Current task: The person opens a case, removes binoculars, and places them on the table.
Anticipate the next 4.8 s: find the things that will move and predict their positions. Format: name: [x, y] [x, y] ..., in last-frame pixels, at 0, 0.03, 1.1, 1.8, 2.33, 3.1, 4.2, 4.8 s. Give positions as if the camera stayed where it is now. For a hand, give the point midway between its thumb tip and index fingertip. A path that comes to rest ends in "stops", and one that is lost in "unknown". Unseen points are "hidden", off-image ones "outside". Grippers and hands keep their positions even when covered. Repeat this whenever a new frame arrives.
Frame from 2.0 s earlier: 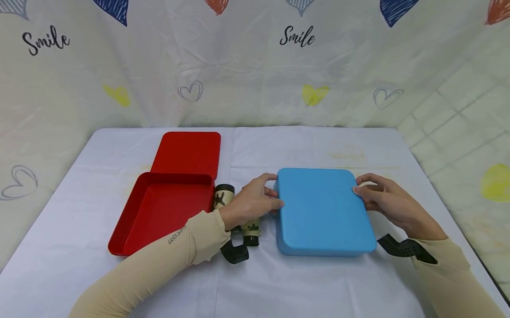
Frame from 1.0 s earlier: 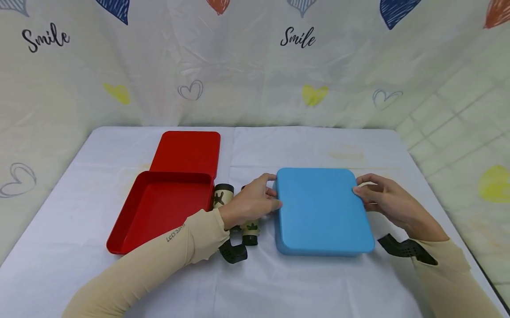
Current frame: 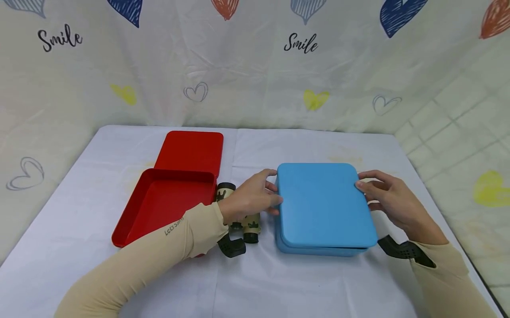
blue case lid: [325, 204] [325, 204] [320, 182] [319, 158] [316, 143] [307, 137] [301, 150] [300, 154]
left hand: [288, 186] [287, 186] [284, 163] [284, 141] [284, 130] [279, 128] [275, 143] [276, 147]
right hand: [364, 182] [364, 181] [364, 166] [361, 141] [356, 127] [341, 126] [333, 142] [331, 147]

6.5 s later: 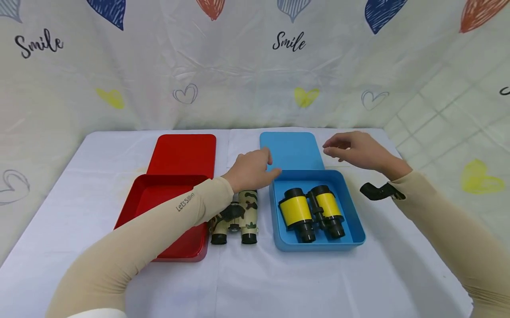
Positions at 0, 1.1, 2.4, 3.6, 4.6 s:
left hand: [281, 168] [282, 196] [282, 204] stops
right hand: [332, 150] [327, 200] [320, 214] [319, 218] [323, 219]

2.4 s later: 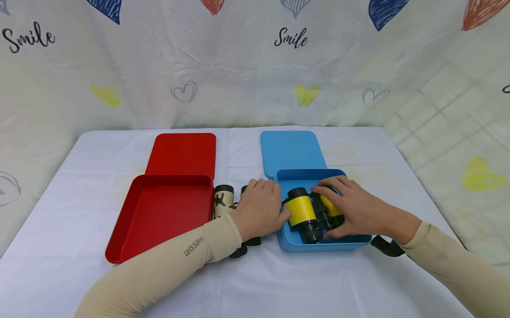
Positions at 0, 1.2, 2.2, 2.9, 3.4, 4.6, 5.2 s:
yellow and black binoculars: [316, 212] [317, 213] [320, 215] [322, 212] [323, 209] [343, 192] [358, 182]
right hand: [324, 214] [323, 218] [327, 219] [330, 216] [332, 213] [355, 195] [370, 185]

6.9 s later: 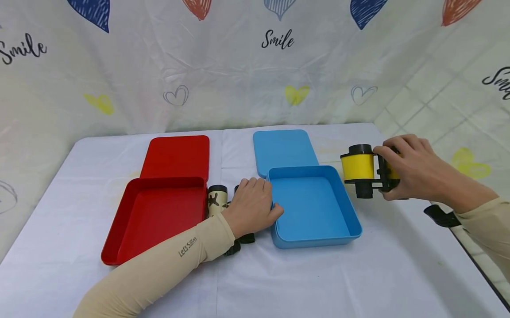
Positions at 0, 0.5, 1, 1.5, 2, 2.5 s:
yellow and black binoculars: [377, 170] [384, 170] [382, 178] [376, 187] stops
right hand: [387, 175] [394, 175] [391, 181] [385, 189] [384, 191] [382, 192]

